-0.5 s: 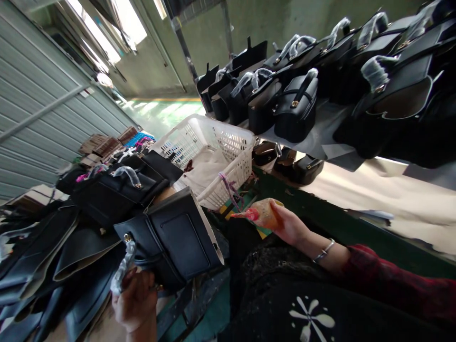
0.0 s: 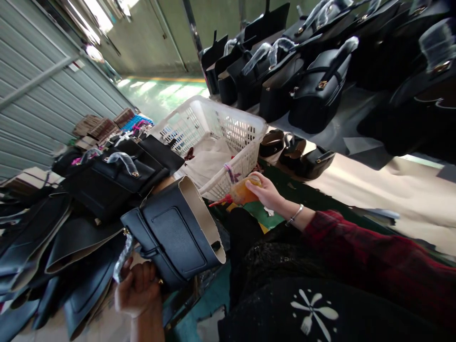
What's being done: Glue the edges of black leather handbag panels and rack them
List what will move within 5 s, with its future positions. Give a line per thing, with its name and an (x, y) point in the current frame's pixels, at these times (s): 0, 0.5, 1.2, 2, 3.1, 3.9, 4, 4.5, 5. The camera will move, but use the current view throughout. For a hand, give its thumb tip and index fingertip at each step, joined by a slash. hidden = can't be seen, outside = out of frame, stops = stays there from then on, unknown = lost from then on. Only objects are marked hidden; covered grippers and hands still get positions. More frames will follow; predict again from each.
glue squeeze bottle with red nozzle: (242, 192) (233, 190) (241, 204) (237, 199) (250, 220) (252, 210) (249, 210) (252, 216) (254, 226)
left hand: (131, 278)/(132, 262) (132, 274)/(133, 258) (132, 273)/(134, 258) (135, 271)/(136, 255) (134, 273)/(137, 255) (136, 270)/(137, 255) stops
right hand: (245, 183)/(249, 181) (232, 181)/(237, 180) (240, 195)/(243, 193) (238, 189)/(240, 190) (249, 207)/(250, 210) (254, 200)/(257, 201) (251, 200)/(254, 199) (252, 206)/(255, 205) (253, 216)/(256, 212)

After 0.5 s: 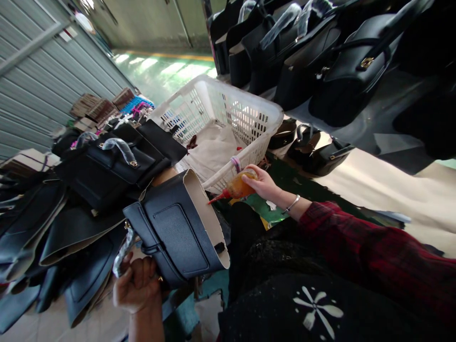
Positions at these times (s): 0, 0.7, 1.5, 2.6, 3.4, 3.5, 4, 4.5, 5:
glue squeeze bottle with red nozzle: (239, 186) (248, 202) (244, 197) (256, 220) (260, 210) (256, 210) (259, 217) (261, 228) (265, 226)
right hand: (240, 177)/(244, 175) (248, 193)/(250, 190) (246, 186)/(247, 187) (257, 207)/(257, 208) (263, 200)/(265, 200) (260, 200)/(262, 198) (261, 206)/(262, 204) (261, 217)/(264, 212) (266, 221)/(268, 211)

